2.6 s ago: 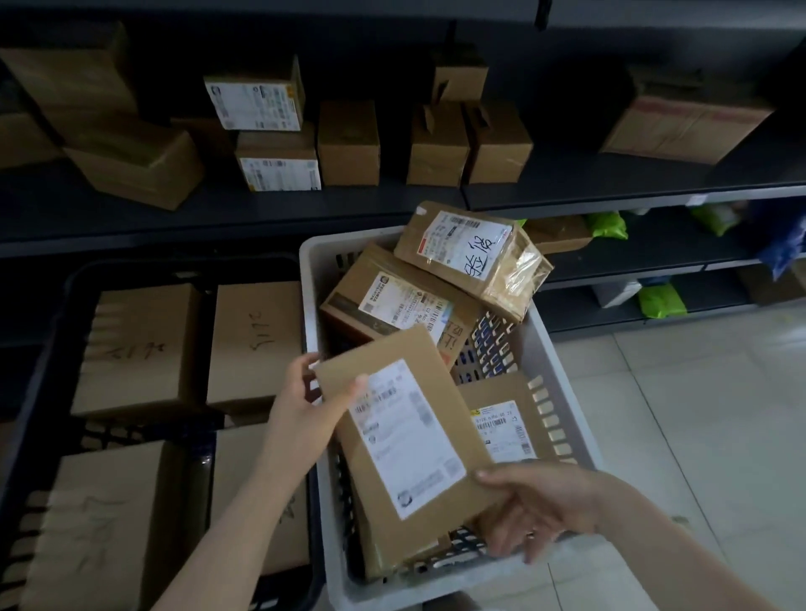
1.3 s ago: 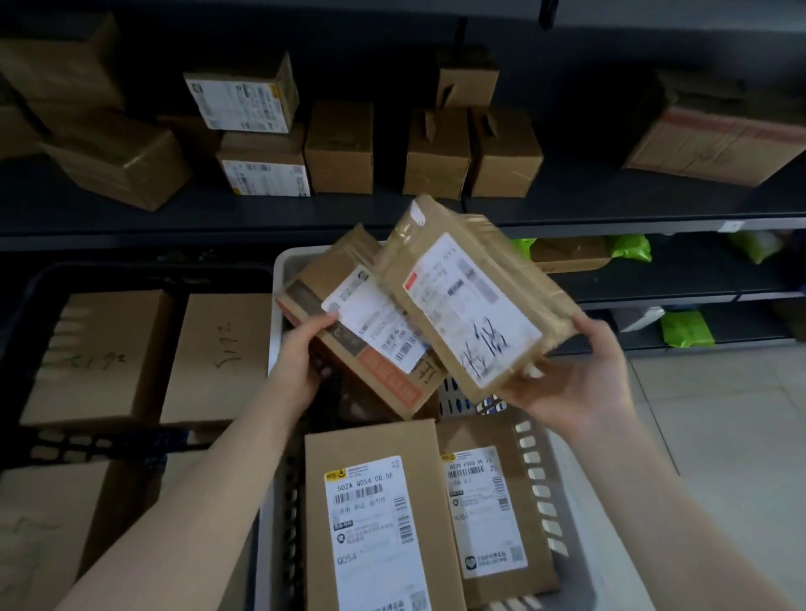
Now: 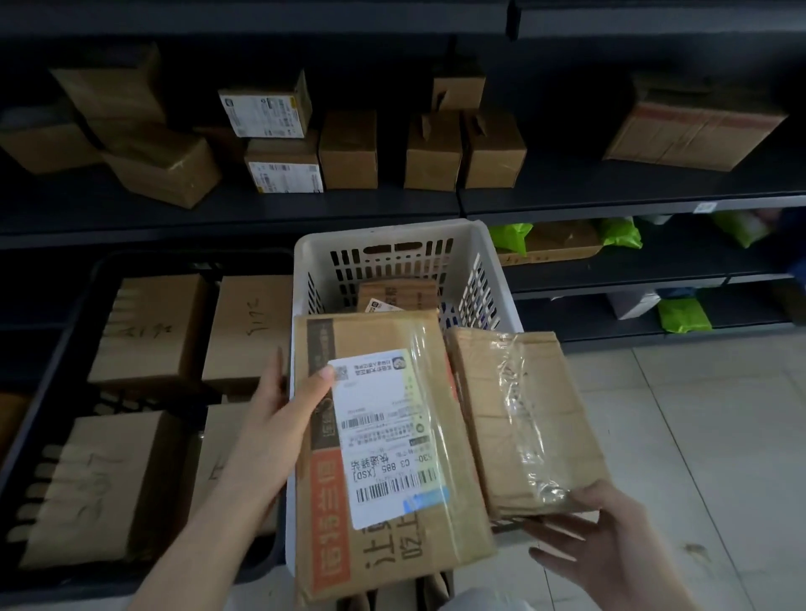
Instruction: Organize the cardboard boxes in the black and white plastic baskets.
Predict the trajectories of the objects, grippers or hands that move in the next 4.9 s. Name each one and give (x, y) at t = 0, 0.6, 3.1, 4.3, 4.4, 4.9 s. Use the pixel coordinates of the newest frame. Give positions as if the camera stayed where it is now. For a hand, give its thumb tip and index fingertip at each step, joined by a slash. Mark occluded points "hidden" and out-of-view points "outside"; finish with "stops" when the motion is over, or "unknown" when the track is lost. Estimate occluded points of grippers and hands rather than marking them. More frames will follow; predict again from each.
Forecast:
taped cardboard box with handwriting on its label: (523, 422) (520, 414) (509, 462) (509, 462) (509, 462) (500, 449)
cardboard box with orange and black stripe: (388, 447) (385, 437) (351, 395) (366, 314) (363, 315) (359, 313)
left hand: (343, 369)/(317, 334) (518, 456)/(545, 386) (372, 262)/(399, 231) (336, 322)/(329, 298) (338, 321)/(340, 302) (406, 405)/(371, 356)
right hand: (570, 508)/(555, 493) (556, 492)/(557, 484) (393, 303)/(403, 299) (390, 297)/(387, 278) (392, 307)/(381, 299) (517, 386)/(464, 342)

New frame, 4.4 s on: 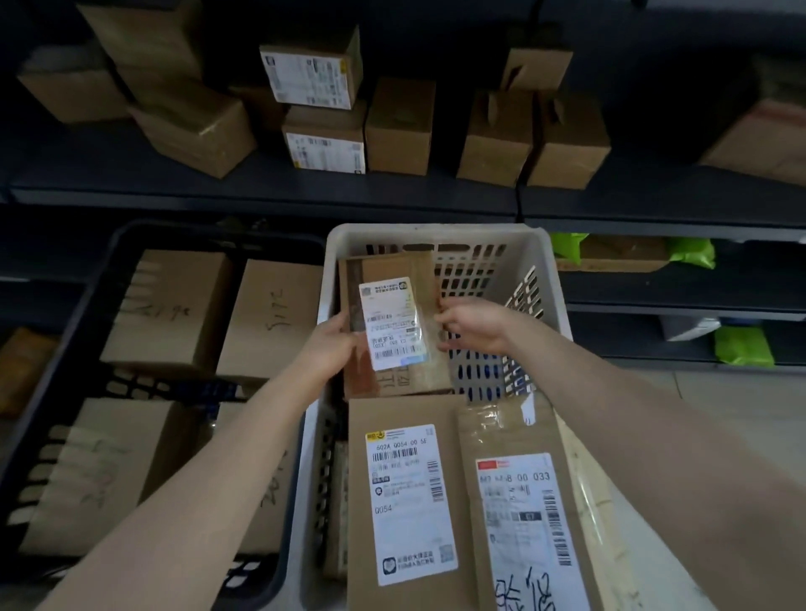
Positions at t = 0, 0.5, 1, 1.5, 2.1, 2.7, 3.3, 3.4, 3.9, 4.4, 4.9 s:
plain cardboard box with yellow-cornered Q054 label: (411, 506) (407, 497) (405, 503) (399, 486) (296, 374) (337, 397) (329, 403) (337, 404) (388, 362) (495, 298) (495, 308)
taped cardboard box with handwriting on its label: (539, 514) (529, 493) (514, 464) (510, 436) (478, 317) (476, 343) (482, 332) (476, 352) (468, 337) hidden hidden
left hand: (367, 334)/(372, 310) (437, 455)/(401, 381) (403, 494)/(376, 439) (418, 453)/(379, 427) (243, 341)/(275, 331) (297, 355)/(304, 350) (287, 360)/(309, 358) (300, 352)/(307, 353) (352, 332)/(371, 333) (454, 257)/(461, 273) (467, 330)/(464, 281)
right hand: (430, 325)/(418, 311) (581, 468)/(510, 379) (552, 470)/(565, 490) (592, 491)/(552, 469) (522, 303)/(526, 267) (429, 334)/(492, 292) (443, 345)/(466, 316) (445, 366)/(457, 339) (483, 370)/(456, 331) (551, 265)/(508, 287) (479, 353)/(489, 302)

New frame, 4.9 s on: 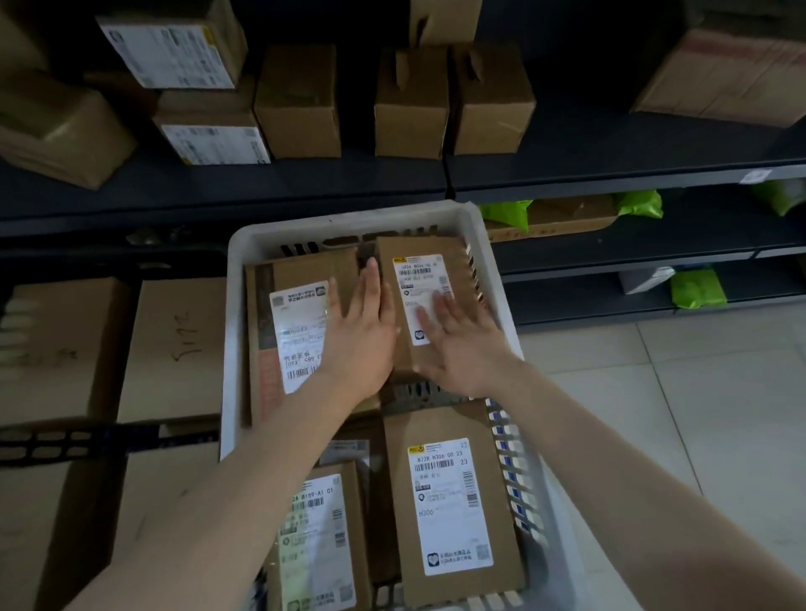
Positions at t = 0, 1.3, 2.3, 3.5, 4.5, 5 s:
left hand: (400, 330)/(389, 275) (327, 460)/(345, 391) (412, 313)/(402, 312) (378, 537)/(346, 457) (292, 451)/(282, 380) (320, 585)/(287, 499)
right hand: (416, 353)/(422, 293) (407, 367)/(382, 347) (448, 332)/(453, 347) (401, 469)/(393, 406) (347, 410)/(349, 367) (334, 465)/(354, 463)

